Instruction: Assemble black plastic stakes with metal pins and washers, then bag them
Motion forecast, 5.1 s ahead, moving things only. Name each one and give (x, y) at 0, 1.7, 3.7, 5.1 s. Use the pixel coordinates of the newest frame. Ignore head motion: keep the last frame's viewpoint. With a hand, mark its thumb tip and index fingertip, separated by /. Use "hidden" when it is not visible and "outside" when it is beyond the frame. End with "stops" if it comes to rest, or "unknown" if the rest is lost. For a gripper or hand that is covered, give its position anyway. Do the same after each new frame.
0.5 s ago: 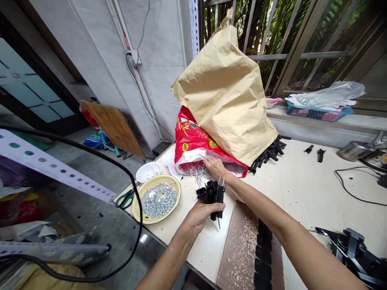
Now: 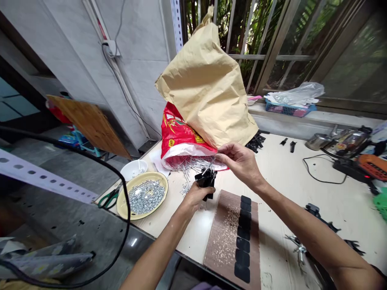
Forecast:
bunch of black plastic stakes: (206, 180) (244, 156) (241, 174) (241, 174)
left hand: (216, 189)/(214, 184) (264, 166)/(256, 157) (253, 240)/(268, 227) (239, 196)/(238, 195)

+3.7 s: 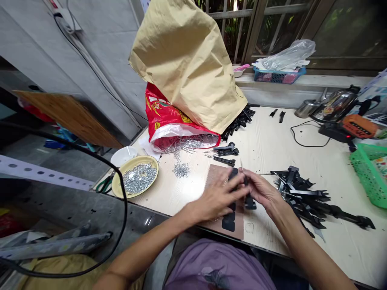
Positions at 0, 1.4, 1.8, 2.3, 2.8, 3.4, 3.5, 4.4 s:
black plastic stake with metal pin: hidden (251, 182) (251, 181) (248, 182) (256, 190) (257, 177) (256, 176) (310, 179)
left hand: (233, 201)/(245, 187) (220, 166)/(220, 166) (221, 167)/(222, 166) (226, 171)/(227, 171) (225, 183)/(224, 171) stops

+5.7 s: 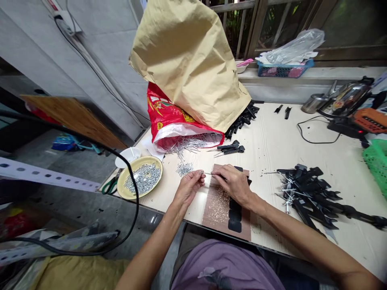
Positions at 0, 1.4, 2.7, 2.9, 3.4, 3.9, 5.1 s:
black plastic stake with metal pin: (233, 179) (241, 181) (242, 182) (242, 182) (263, 173) (264, 182) (264, 188)
left hand: (202, 173)/(204, 173) (211, 175)/(212, 175) (214, 175)/(214, 179) (215, 175)/(214, 180) (226, 183)/(226, 172) (226, 186)/(227, 174) (225, 186)/(226, 175)
right hand: (216, 176)/(212, 175) (221, 178)/(221, 178) (223, 179)/(222, 177) (224, 179)/(223, 180) (247, 170)/(247, 171) (248, 181)/(246, 184) (248, 185)/(246, 189)

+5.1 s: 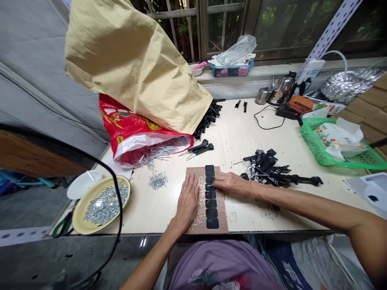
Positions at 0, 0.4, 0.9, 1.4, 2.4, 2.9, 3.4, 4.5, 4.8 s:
black plastic stake with metal pin: (231, 180) (232, 178) (261, 155) hidden hidden hidden hidden hidden hidden
black plastic stake with metal pin: hidden hidden hidden (198, 151) (200, 169) (202, 172) (206, 173) (212, 175) (212, 175)
left hand: (197, 189)/(197, 178) (198, 189)/(197, 178) (196, 190)/(196, 177) (178, 191)/(180, 181) (162, 173)/(164, 173) (174, 167)/(176, 169) (180, 170)/(180, 167) (186, 173)/(187, 174) (187, 172)/(188, 173)
right hand: (217, 181)/(217, 186) (218, 181)/(217, 184) (249, 159)/(249, 159) (187, 154)/(184, 151) (188, 169)/(182, 167) (187, 172)/(181, 168) (190, 173)/(188, 172) (195, 175)/(197, 175) (195, 175)/(197, 175)

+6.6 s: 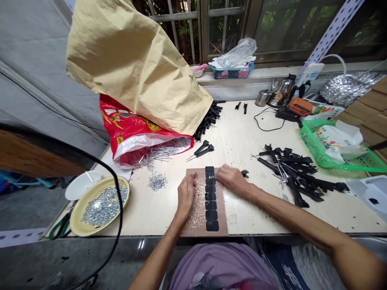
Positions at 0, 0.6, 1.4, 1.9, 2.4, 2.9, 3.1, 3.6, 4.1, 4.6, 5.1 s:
black plastic stake with metal pin: (232, 175) (232, 163) (233, 182) hidden hidden hidden hidden hidden hidden hidden hidden
black plastic stake with metal pin: (206, 151) (206, 151) (206, 151) (209, 153) (206, 156) (210, 162) (204, 173) (209, 175) (214, 175) (218, 176) (218, 179)
right hand: (218, 180)/(217, 182) (219, 179)/(217, 184) (221, 188)/(220, 189) (204, 159)/(205, 159) (195, 159)/(194, 159) (197, 164)/(191, 162) (188, 175)/(181, 173) (191, 178)/(185, 175) (195, 178)/(194, 176) (198, 178)/(199, 179) (199, 179)/(201, 179)

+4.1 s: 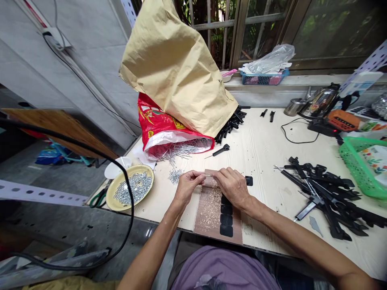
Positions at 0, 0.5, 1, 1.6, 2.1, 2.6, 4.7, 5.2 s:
black plastic stake with metal pin: (233, 179) (238, 180) (238, 183) (237, 185) (238, 187) (240, 185) (255, 177) (255, 195)
left hand: (205, 176)/(205, 175) (209, 176)/(208, 175) (211, 177)/(211, 176) (213, 178)/(212, 179) (214, 177)/(213, 179) (215, 176)/(215, 178) (217, 176)/(214, 169) (213, 176)/(212, 170)
right hand: (216, 177)/(214, 176) (218, 179)/(219, 180) (219, 180)/(220, 180) (220, 181)/(221, 182) (220, 181)/(220, 184) (221, 180)/(222, 183) (238, 178)/(237, 180) (237, 195)/(236, 200)

